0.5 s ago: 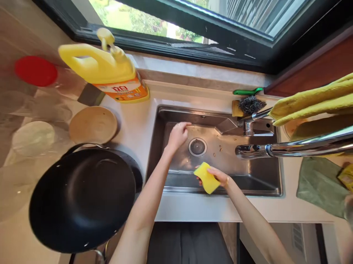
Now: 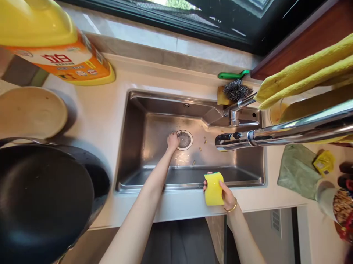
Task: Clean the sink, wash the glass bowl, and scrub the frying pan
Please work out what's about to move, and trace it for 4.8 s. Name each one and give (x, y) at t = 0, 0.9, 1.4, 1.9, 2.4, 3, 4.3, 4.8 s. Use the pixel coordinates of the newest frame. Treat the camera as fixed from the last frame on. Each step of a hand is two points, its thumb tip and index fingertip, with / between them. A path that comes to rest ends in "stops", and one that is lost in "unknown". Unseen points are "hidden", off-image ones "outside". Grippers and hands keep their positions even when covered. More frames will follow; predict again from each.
yellow and green sponge: (213, 188) (216, 187) (216, 187) (222, 177) (189, 174) (158, 172) (165, 175) (139, 151)
round metal sink strainer: (183, 139) (169, 136) (160, 125) stops
left hand: (178, 138)/(177, 134) (165, 132)/(164, 132) (155, 127)/(152, 127) (166, 136)/(161, 132) (158, 178)/(158, 168) (143, 173)/(145, 165) (123, 184)/(124, 174) (124, 184)/(126, 175)
right hand: (218, 180)/(208, 172) (222, 178)/(212, 173) (222, 178)/(212, 170) (228, 165)/(216, 162) unknown

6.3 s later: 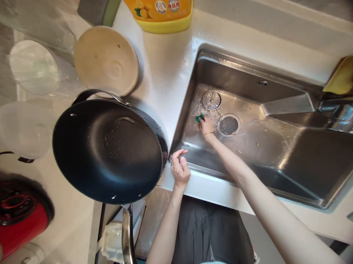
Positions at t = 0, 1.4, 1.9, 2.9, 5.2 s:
yellow and green sponge: (201, 119) (212, 131) (191, 103) (194, 86) hidden
right hand: (199, 124)/(197, 121) (211, 136)/(208, 133) (192, 100)/(191, 101) (198, 73)/(196, 75) unknown

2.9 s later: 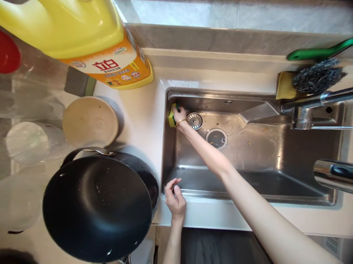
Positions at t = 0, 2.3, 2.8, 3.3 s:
yellow and green sponge: (173, 115) hidden (188, 119) (194, 112)

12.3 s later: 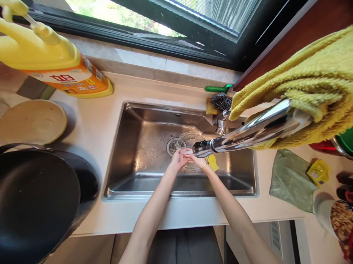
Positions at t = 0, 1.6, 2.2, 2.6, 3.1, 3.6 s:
left hand: (182, 145)/(188, 147) (27, 5)/(45, 22) (139, 157)/(154, 145) (153, 155)/(164, 146) unknown

